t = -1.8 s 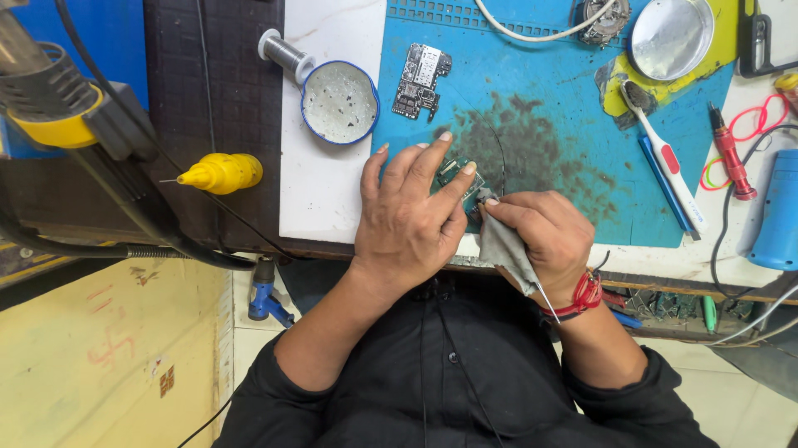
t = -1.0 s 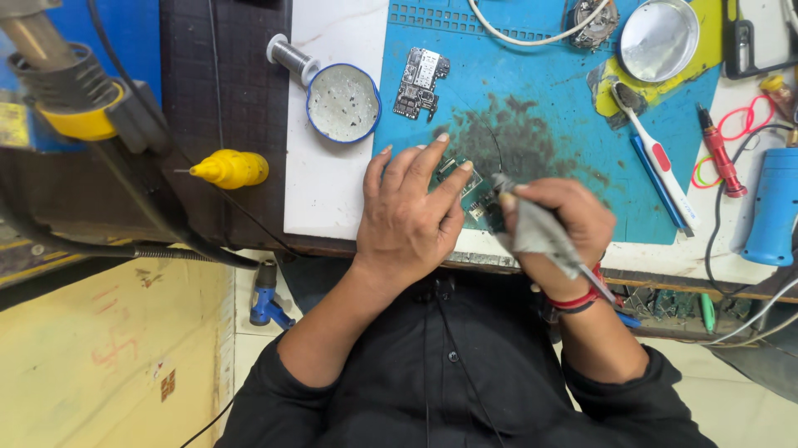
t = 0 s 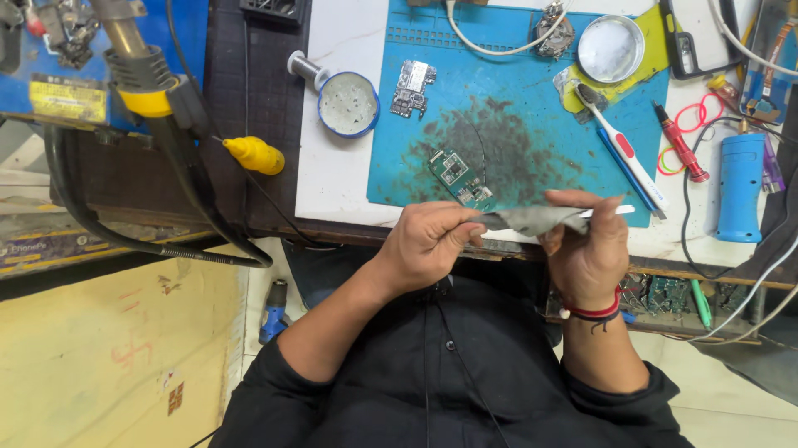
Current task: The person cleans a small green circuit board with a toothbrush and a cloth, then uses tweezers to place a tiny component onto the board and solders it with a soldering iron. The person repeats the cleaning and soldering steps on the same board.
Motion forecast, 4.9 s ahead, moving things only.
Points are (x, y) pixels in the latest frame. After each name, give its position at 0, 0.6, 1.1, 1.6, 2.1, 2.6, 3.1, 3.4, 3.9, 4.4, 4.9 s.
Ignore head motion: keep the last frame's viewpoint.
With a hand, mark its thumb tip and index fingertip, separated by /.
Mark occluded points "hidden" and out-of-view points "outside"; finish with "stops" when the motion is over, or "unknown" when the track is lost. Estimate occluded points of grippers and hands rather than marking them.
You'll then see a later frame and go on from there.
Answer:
grey cloth: (530, 220) (420, 40) stops
metal tweezers: (586, 214) (608, 186) (536, 199) (508, 216) (494, 207) (499, 200) (520, 186) (507, 185) (509, 184) (536, 198) (521, 231)
round blue tin of flux paste: (348, 105) (348, 105) (349, 108) (422, 166) (426, 171) (429, 174) (425, 169) (428, 172) (429, 172) (357, 106) (355, 112)
left hand: (483, 228)/(483, 226) (511, 171)/(494, 88) (387, 134)/(312, 93) (442, 194)/(404, 141) (447, 198)/(409, 146) (447, 201)/(414, 148) (445, 196)/(408, 142) (446, 200)/(410, 142) (448, 200)/(412, 143) (382, 136)/(320, 88) (467, 213)/(456, 183)
right hand: (617, 207)/(553, 203) (597, 177)/(598, 175) (520, 206)/(533, 187) (488, 206)/(497, 196) (474, 194)/(479, 183) (479, 192)/(486, 179) (502, 184)/(508, 169) (484, 181)/(492, 165) (487, 183)/(494, 167) (519, 198)/(524, 183) (508, 223)/(513, 216)

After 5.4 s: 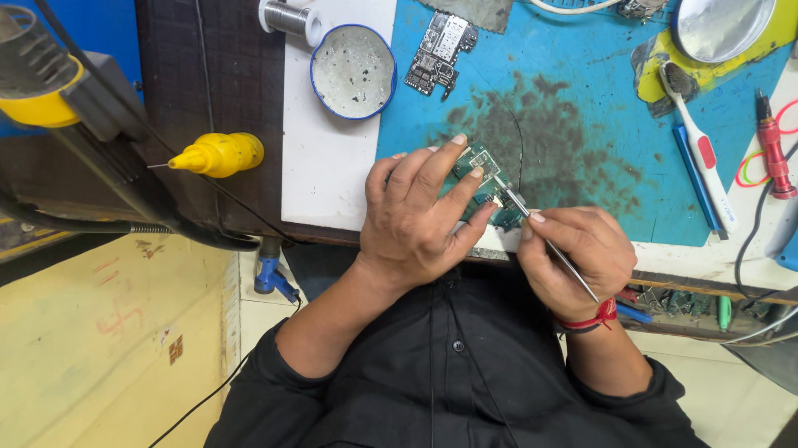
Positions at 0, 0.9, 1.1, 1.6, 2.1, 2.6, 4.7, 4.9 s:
metal tweezers: (544, 236) (541, 238) (540, 239) (540, 238) (541, 239) (540, 238) (278, 336) (245, 273)
grey soldering iron: hidden hidden hidden hidden hidden hidden (496, 137) (743, 141)
left hand: (489, 204)/(477, 169) (489, 205)/(476, 171) (489, 203)/(475, 170) (489, 204)/(476, 170) (488, 202)/(475, 170) (488, 202)/(474, 170) (304, 326)/(284, 312) (292, 250)/(280, 233)
right hand: (528, 222)/(535, 216) (527, 227)/(530, 219) (526, 226)/(531, 218) (526, 227)/(532, 219) (527, 225)/(530, 218) (525, 223)/(531, 217) outside (682, 188)/(710, 157)

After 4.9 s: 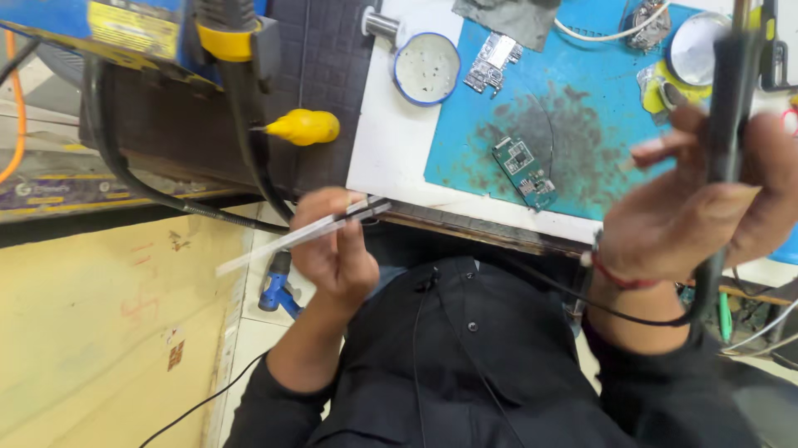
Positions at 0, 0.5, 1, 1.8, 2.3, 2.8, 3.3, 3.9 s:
metal tweezers: (305, 235) (426, 180) (462, 202) (465, 204) (465, 202) (466, 199) (466, 190) (461, 193)
grey soldering iron: (728, 131) (590, 254) (583, 254) (585, 260) (582, 254) (586, 253) (555, 247) (584, 249)
left hand: (348, 220)/(341, 203) (473, 183)/(466, 165) (501, 189)/(492, 179) (504, 190)/(496, 183) (503, 190)/(493, 182) (502, 188)/(493, 180) (499, 180)/(491, 173) (500, 181)/(491, 174)
right hand: (685, 168)/(704, 147) (567, 226)/(586, 218) (543, 220)/(557, 218) (541, 223)/(555, 218) (541, 220)/(553, 218) (545, 214)/(560, 210) (527, 213)/(538, 192) (538, 216)/(554, 204)

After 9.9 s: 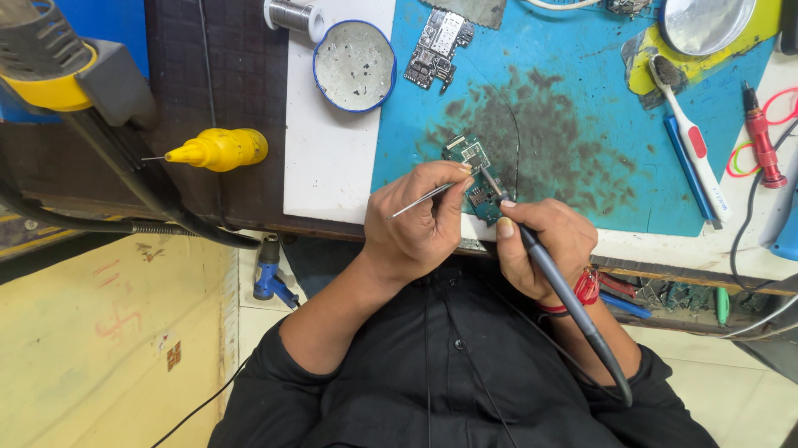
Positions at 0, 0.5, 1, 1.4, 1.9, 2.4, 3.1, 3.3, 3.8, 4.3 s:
grey soldering iron: (544, 259) (544, 259) (553, 257) (553, 256) (552, 256) (559, 251) (561, 250) (562, 251) (570, 246) (571, 246)
right hand: (505, 216)/(512, 207) (504, 214)/(511, 206) (509, 211)/(516, 202) (508, 211)/(515, 200) (508, 211)/(514, 202) (514, 208)/(517, 199) (516, 205)/(517, 198) (517, 205)/(517, 198) (522, 201)/(520, 195) (521, 200)/(519, 194)

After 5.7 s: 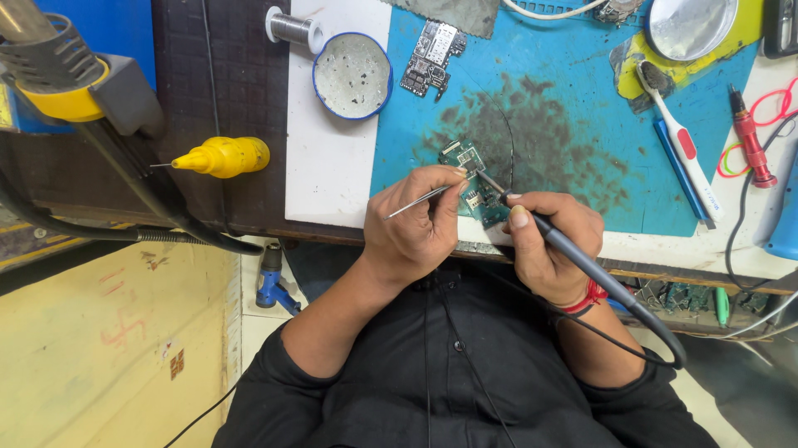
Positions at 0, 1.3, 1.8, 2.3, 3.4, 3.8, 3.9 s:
right hand: (516, 203)/(517, 198) (527, 210)/(539, 193) (518, 214)/(528, 208) stops

